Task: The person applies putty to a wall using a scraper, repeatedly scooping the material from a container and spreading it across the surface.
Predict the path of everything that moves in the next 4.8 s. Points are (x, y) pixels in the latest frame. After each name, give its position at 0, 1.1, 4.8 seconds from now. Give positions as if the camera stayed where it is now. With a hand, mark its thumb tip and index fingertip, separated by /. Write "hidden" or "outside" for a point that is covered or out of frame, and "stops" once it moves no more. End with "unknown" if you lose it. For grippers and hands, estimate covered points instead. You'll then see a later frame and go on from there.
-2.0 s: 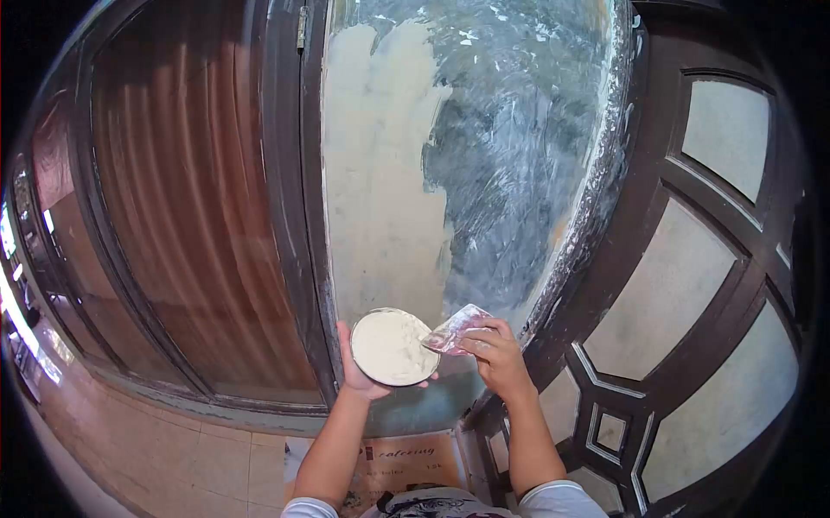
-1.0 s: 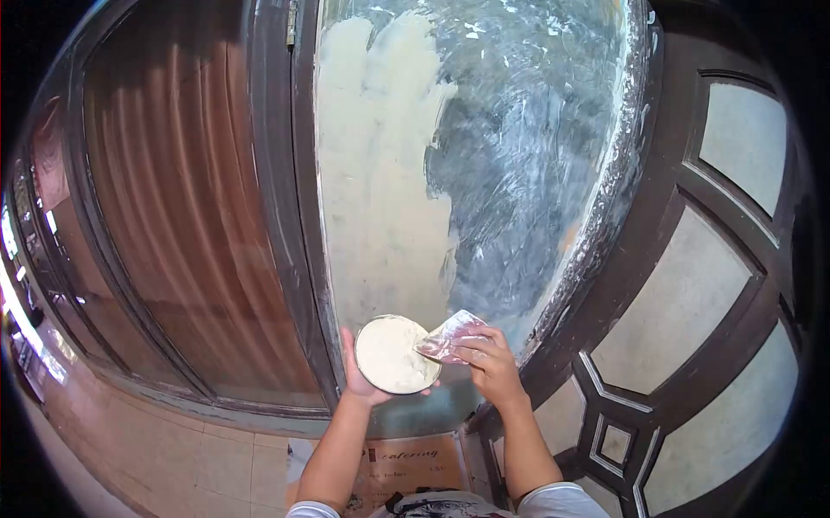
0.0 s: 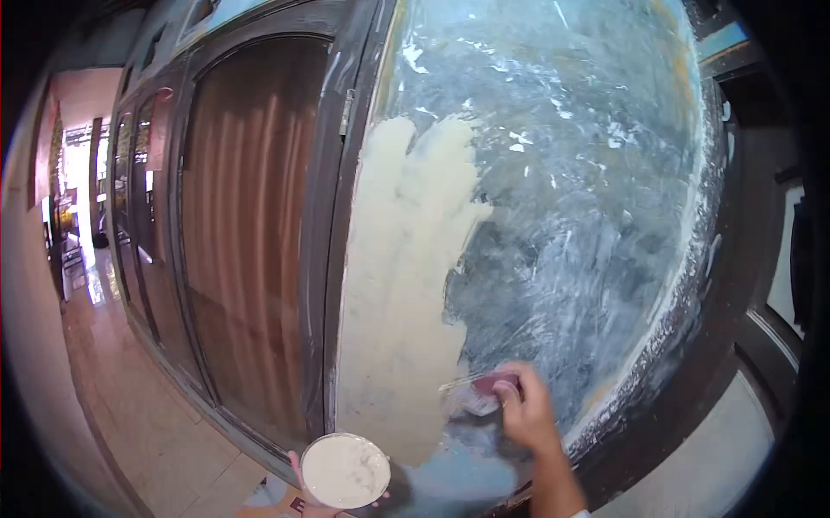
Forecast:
round container of cream putty: (345, 471) (299, 449) hidden
dark red putty scraper: (480, 391) (517, 201) (516, 199)
left hand: (286, 448)/(355, 441) (242, 435)/(297, 417) unknown
right hand: (498, 387)/(499, 373) (496, 192)/(531, 171) (494, 182)/(535, 180)

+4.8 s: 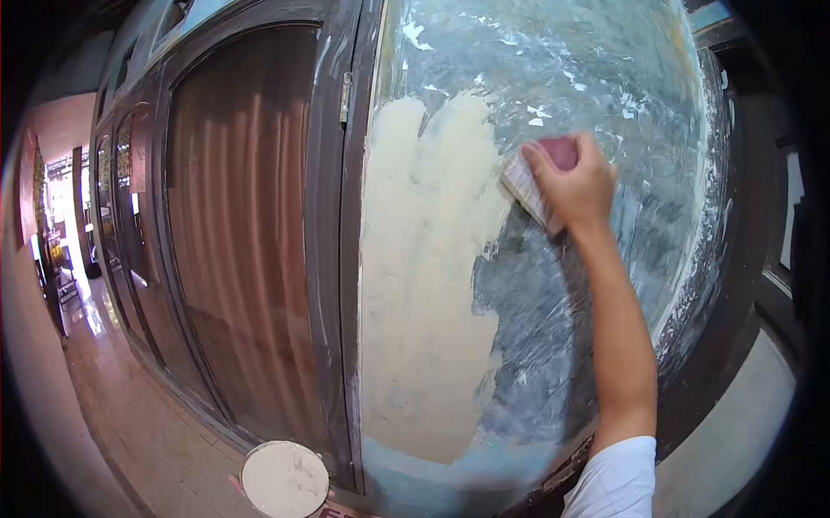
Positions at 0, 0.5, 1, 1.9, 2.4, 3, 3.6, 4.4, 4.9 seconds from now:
dark red putty scraper: (541, 176) (506, 214) (544, 162) (559, 200) (493, 240) (561, 177) (502, 213) (564, 190) (522, 241)
right hand: (518, 159)/(557, 155) (495, 188)/(534, 171) (530, 143)/(567, 141) (541, 180)/(579, 175) (486, 215)/(522, 193) (544, 154)/(578, 154) (499, 194)/(538, 174) (553, 163)/(595, 162) (509, 227)/(544, 203)

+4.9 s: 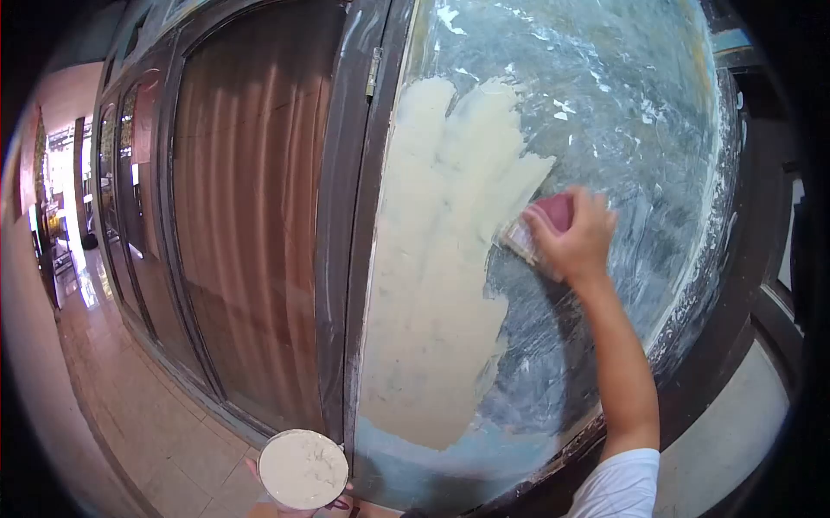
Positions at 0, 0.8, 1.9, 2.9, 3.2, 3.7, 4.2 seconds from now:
round container of cream putty: hidden hidden hidden (432, 482) (462, 482) (456, 456) (457, 458)
dark red putty scraper: (538, 229) (527, 228) (540, 201) (502, 466) (511, 467) (525, 453) (521, 467)
right hand: (527, 214)/(562, 194) (538, 190)/(571, 177) (532, 186)/(566, 168) (499, 448)/(503, 449) (514, 446)/(511, 446) (540, 460)/(539, 451) (533, 489)/(519, 478)

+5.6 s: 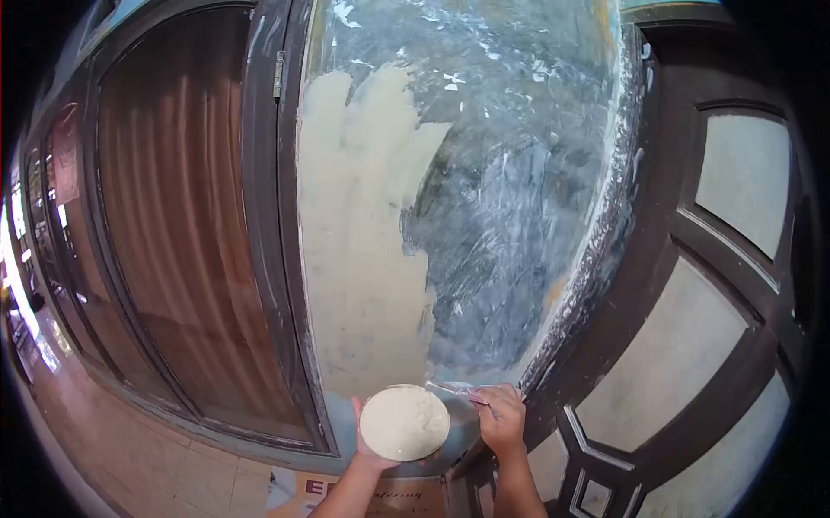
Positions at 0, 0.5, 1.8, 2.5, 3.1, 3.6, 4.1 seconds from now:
round container of cream putty: (405, 422) (367, 413) (343, 410) (334, 413) (336, 416) stops
dark red putty scraper: (459, 391) (452, 231) (431, 209) (436, 200) (429, 201) (422, 218) (459, 165)
left hand: (348, 395)/(416, 390) (306, 403)/(370, 378) (284, 406)/(341, 375) (274, 414)/(329, 379) (277, 418)/(330, 383) stops
right hand: (483, 401)/(475, 391) (450, 229)/(462, 203) (426, 210)/(443, 181) (425, 208)/(444, 178) (417, 210)/(433, 181) (417, 218)/(431, 188) (439, 168)/(463, 148)

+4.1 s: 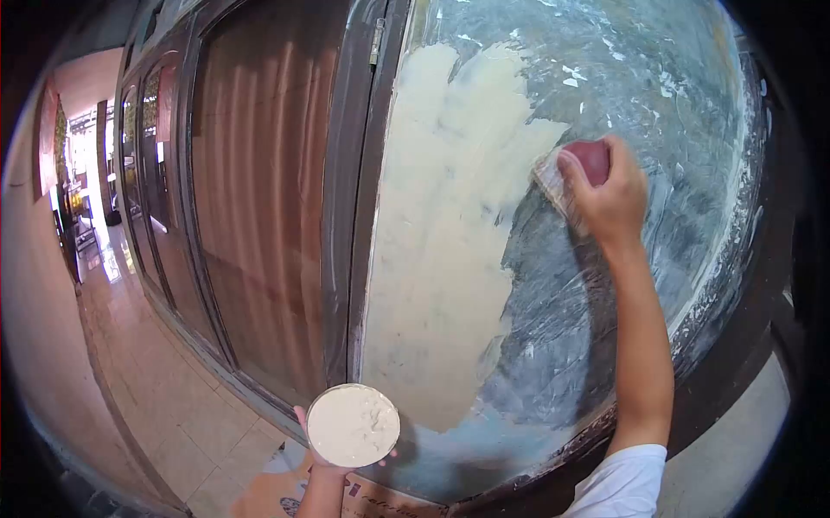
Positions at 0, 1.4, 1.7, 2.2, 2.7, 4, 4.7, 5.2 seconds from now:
dark red putty scraper: (571, 176) (567, 168) (583, 160) (540, 203) (495, 250) (500, 228) (569, 186) (510, 243)
left hand: (293, 404)/(362, 390) (284, 416)/(353, 404) (288, 414)/(353, 401) (295, 413)/(360, 401) (295, 416)/(360, 403) (302, 414)/(369, 404) (301, 418)/(364, 406) (294, 418)/(359, 407)
right hand: (547, 175)/(578, 157) (552, 164)/(587, 138) (561, 156)/(593, 136) (542, 185)/(569, 166) (495, 237)/(521, 204) (500, 216)/(528, 191) (556, 176)/(584, 164) (519, 205)/(548, 183)

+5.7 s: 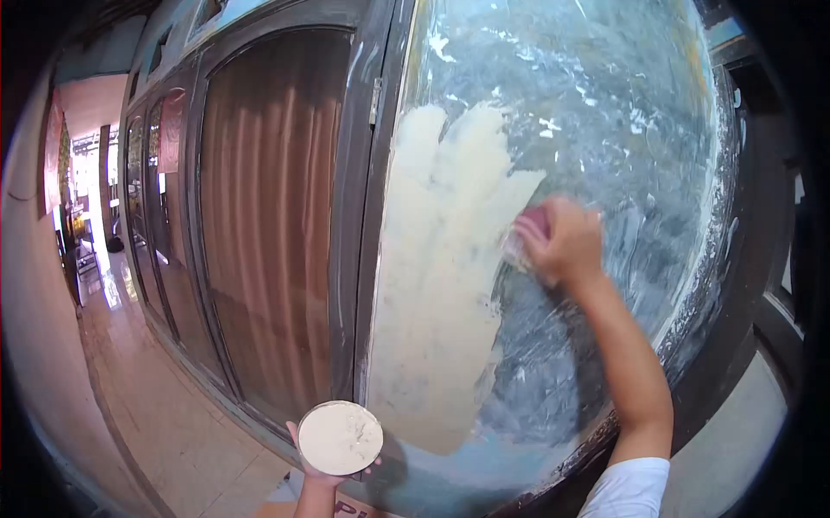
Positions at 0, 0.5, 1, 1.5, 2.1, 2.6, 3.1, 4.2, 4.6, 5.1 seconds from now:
round container of cream putty: (340, 438) (354, 383) (376, 392) (379, 401) (370, 420) (330, 422) hidden (345, 386) stops
dark red putty scraper: (528, 233) (476, 300) (473, 378) (468, 392) (480, 351) (522, 301) (512, 300) (519, 282) (506, 303) (530, 249)
left hand: (285, 420)/(348, 408) (286, 351)/(372, 340) (308, 351)/(404, 351) (310, 356)/(410, 360) (299, 363)/(405, 370) (258, 376)/(356, 376) unknown
right hand: (526, 215)/(553, 199) (518, 301)/(497, 285) (501, 410)/(472, 394) (497, 422)/(470, 407) (521, 369)/(498, 355) (520, 299)/(544, 271) (508, 298)/(533, 267) (512, 283)/(535, 253) (507, 294)/(529, 264) (514, 265)/(538, 243)

